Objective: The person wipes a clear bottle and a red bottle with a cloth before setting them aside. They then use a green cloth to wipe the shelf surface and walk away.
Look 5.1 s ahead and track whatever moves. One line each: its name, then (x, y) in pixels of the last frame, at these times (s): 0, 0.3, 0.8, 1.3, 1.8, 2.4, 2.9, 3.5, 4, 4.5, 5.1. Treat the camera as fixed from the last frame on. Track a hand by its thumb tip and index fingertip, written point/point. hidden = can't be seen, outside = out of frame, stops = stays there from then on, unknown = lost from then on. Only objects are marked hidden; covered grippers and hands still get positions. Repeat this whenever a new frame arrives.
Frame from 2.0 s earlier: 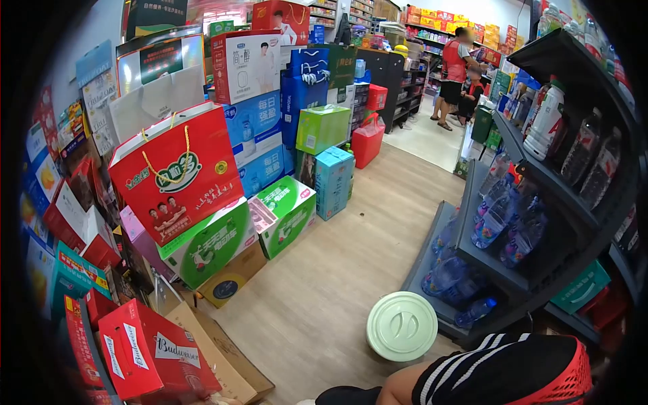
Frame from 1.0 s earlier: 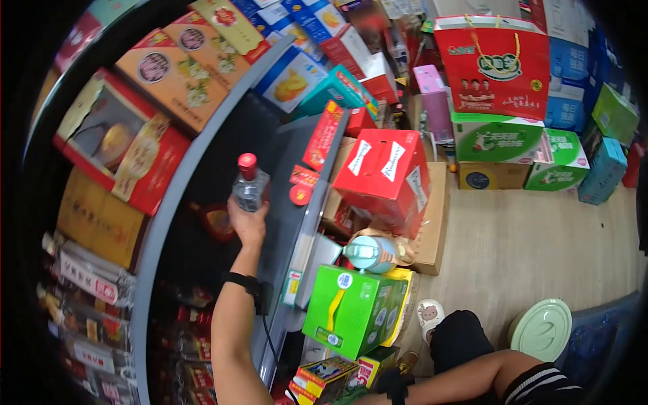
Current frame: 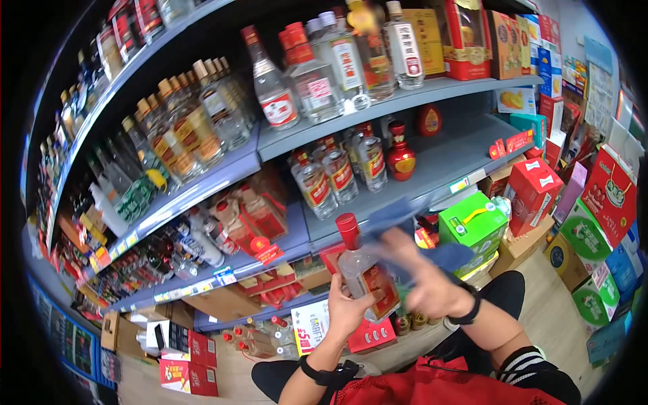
clear glass bottle with red cap: (364, 275) (331, 275) (347, 329) (342, 329) (341, 347) (339, 349) (338, 348) (339, 347) (335, 351) (338, 354) (338, 356)
dark blue cloth: (407, 246) (328, 293) (347, 319) (330, 318) (321, 333) (327, 329) (325, 325) (336, 347) (329, 342) (328, 343) (334, 338)
left hand: (379, 288)/(358, 266) (356, 303)/(340, 287) (355, 349)/(340, 312) (358, 342)/(332, 333) (357, 355)/(333, 340) (352, 355)/(324, 339) (351, 355)/(326, 344) (353, 368)/(333, 349) (352, 364)/(329, 351) (358, 368)/(332, 350) (359, 369)/(335, 350)
right hand: (410, 283)/(380, 247) (325, 306)/(342, 267) (342, 327)/(324, 308) (320, 317)/(324, 307) (313, 339)/(309, 322) (324, 329)/(312, 316) (321, 323)/(314, 310) (328, 355)/(321, 336) (320, 341)/(318, 332) (322, 343)/(319, 339) (324, 336)/(326, 333)

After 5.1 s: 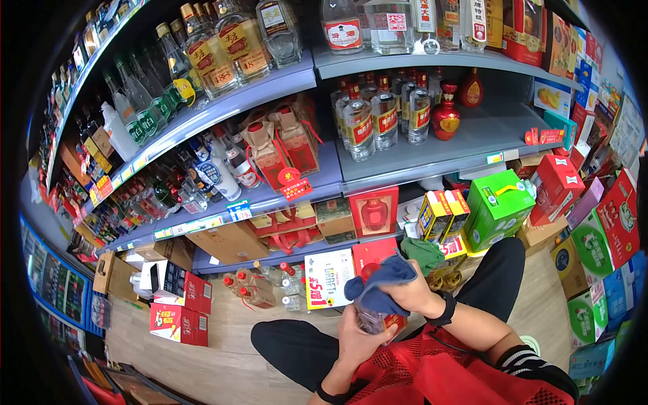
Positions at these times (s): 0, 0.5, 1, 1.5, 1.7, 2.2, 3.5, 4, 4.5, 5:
clear glass bottle with red cap: (373, 309) (369, 294) (376, 300) (371, 291) (361, 294) (368, 301) (368, 287) (377, 299) (356, 291) (347, 292)
dark blue cloth: (382, 285) (378, 289) (384, 294) (373, 281) (386, 281) (392, 285) (382, 288) (387, 291) (390, 283) (388, 304)
left hand: (395, 325)/(368, 302) (390, 321)/(364, 299) (388, 326)/(368, 290) (383, 313)/(356, 287) (377, 319)/(352, 291) (383, 326)/(360, 298) (381, 311)/(348, 290) (389, 322)/(367, 289) (372, 314)/(350, 284) (360, 320)/(346, 281)
right hand: (372, 281)/(371, 278) (371, 299)/(363, 272) (379, 304)/(357, 286) (363, 284)/(363, 265) (376, 289)/(370, 267) (390, 293)/(364, 264) (361, 303)/(364, 264) (382, 299)/(362, 285) (381, 286)/(372, 263) (368, 329)/(371, 276)

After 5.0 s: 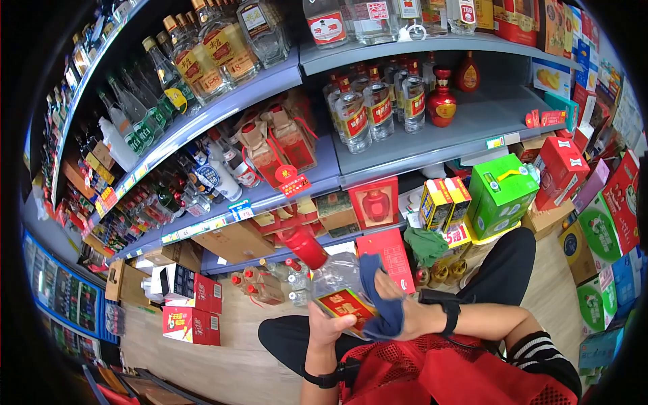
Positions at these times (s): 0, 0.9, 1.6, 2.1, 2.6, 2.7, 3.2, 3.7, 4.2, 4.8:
clear glass bottle with red cap: (340, 287) (368, 301) (371, 290) (332, 285) (357, 291) (366, 294) (360, 281) (320, 282) (325, 280) (316, 285)
dark blue cloth: (381, 299) (396, 283) (372, 272) (389, 303) (375, 297) (379, 295) (368, 285) (371, 310) (352, 296) (371, 324)
left hand: (354, 315)/(340, 276) (383, 330)/(366, 284) (343, 287)/(362, 272) (296, 300)/(351, 279) (337, 298)/(365, 280) (341, 295)/(370, 282) (340, 299)/(357, 279) (292, 300)/(312, 262) (316, 306)/(328, 273) (286, 299)/(313, 263)
right hand: (362, 323)/(361, 271) (378, 297)/(360, 265) (350, 246)/(346, 243) (372, 315)/(371, 282) (351, 281)/(335, 268) (347, 269)/(337, 263) (331, 249)/(337, 245) (359, 347)/(360, 309) (317, 297)/(324, 229) (365, 349)/(358, 316)

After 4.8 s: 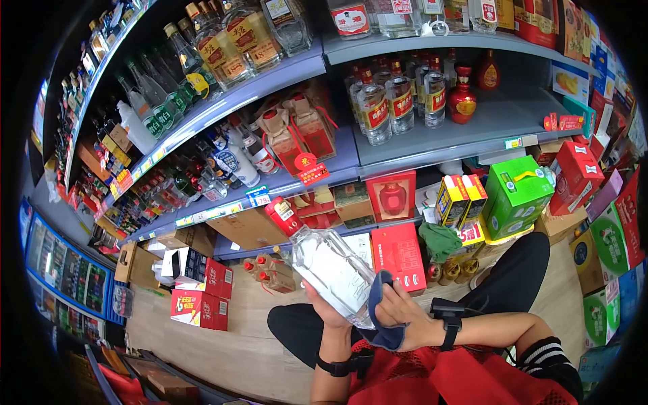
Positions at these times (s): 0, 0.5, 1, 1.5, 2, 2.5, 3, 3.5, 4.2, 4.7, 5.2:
clear glass bottle with red cap: (331, 271) (341, 266) (365, 275) (310, 249) (313, 251) (316, 253) (347, 250) (380, 272) (369, 274) (333, 249) (335, 241)
dark blue cloth: (383, 314) (375, 296) (381, 276) (362, 288) (422, 302) (394, 293) (404, 280) (404, 250) (386, 246) (374, 283) (367, 273)
left hand: (300, 283)/(329, 249) (328, 288)/(352, 255) (356, 280)/(358, 269) (327, 285)/(327, 261) (374, 260)/(365, 239) (335, 267)/(341, 245) (307, 259)/(366, 244) (342, 263)/(399, 254) (337, 277)/(369, 268) (302, 268)/(337, 236) (310, 269)/(343, 239)
right hand: (375, 339)/(370, 305) (331, 281)/(332, 226) (348, 247)/(350, 226) (333, 266)/(334, 230) (367, 327)/(382, 285) (350, 298)/(359, 221) (386, 318)/(391, 254) (356, 227)/(354, 230) (342, 222)/(357, 228) (350, 328)/(362, 272) (354, 334)/(340, 263)

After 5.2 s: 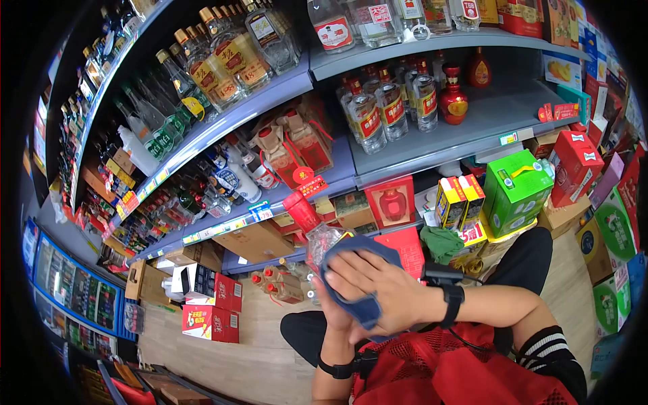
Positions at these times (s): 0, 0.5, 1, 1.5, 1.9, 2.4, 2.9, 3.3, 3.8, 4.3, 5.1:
clear glass bottle with red cap: (330, 251) (333, 261) (351, 261) (380, 267) (364, 262) (392, 268) (413, 262) (408, 270) (396, 272) (298, 271) (287, 326)
dark blue cloth: (358, 280) (386, 299) (398, 307) (419, 301) (426, 290) (409, 310) (435, 302) (433, 294) (428, 293) (417, 256) (451, 251)
left hand: (307, 280)/(338, 249) (319, 288)/(334, 253) (348, 292)/(333, 247) (374, 291)/(375, 257) (350, 284)/(361, 251) (372, 294)/(387, 254) (411, 294)/(408, 254) (401, 284)/(380, 247) (398, 282)/(372, 257) (311, 286)/(273, 261) (293, 321)/(290, 325)
right hand: (350, 339)/(332, 273) (372, 241)/(351, 253) (393, 263)/(375, 275) (416, 254)/(393, 263) (441, 246)/(418, 257) (433, 255)/(401, 267) (446, 269)/(422, 264) (445, 268)/(432, 253) (428, 265)/(419, 258) (434, 229)/(426, 226) (475, 218)/(467, 218)

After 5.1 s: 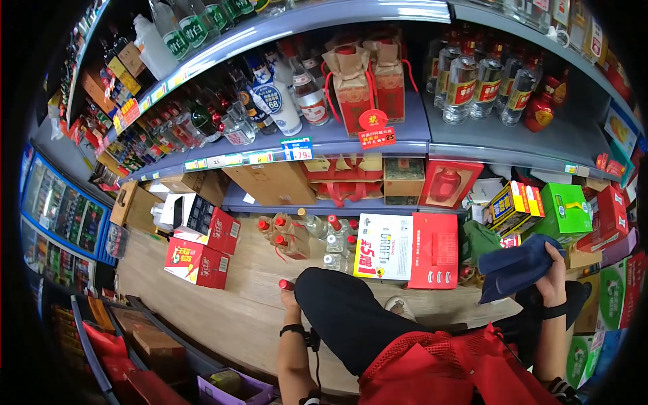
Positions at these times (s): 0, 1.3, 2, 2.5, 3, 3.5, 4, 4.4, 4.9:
dark blue cloth: (514, 265) (513, 281) (495, 276) (514, 284) (587, 236) (590, 225) (600, 213) (597, 203) (603, 222)
red teardrop-shaped bottle: (558, 89) (558, 89) (558, 89) (558, 89) (558, 89) (558, 89) (558, 91) (566, 95) (606, 149)
left hand: (297, 284)/(291, 286) (303, 293)/(295, 296) (492, 308)/(494, 284) (491, 296)/(489, 290) (595, 195)/(590, 177) (576, 110)/(566, 97) (563, 96)/(556, 87) (569, 101)/(560, 84) (604, 161)/(596, 137)
right hand: (547, 242)/(539, 238) (528, 267)/(523, 263) (505, 261)/(483, 265) (526, 284)/(511, 255) (589, 223)/(579, 210) (591, 215)/(582, 209) (598, 212)/(595, 206) (596, 200)/(592, 194) (615, 220)/(611, 210)

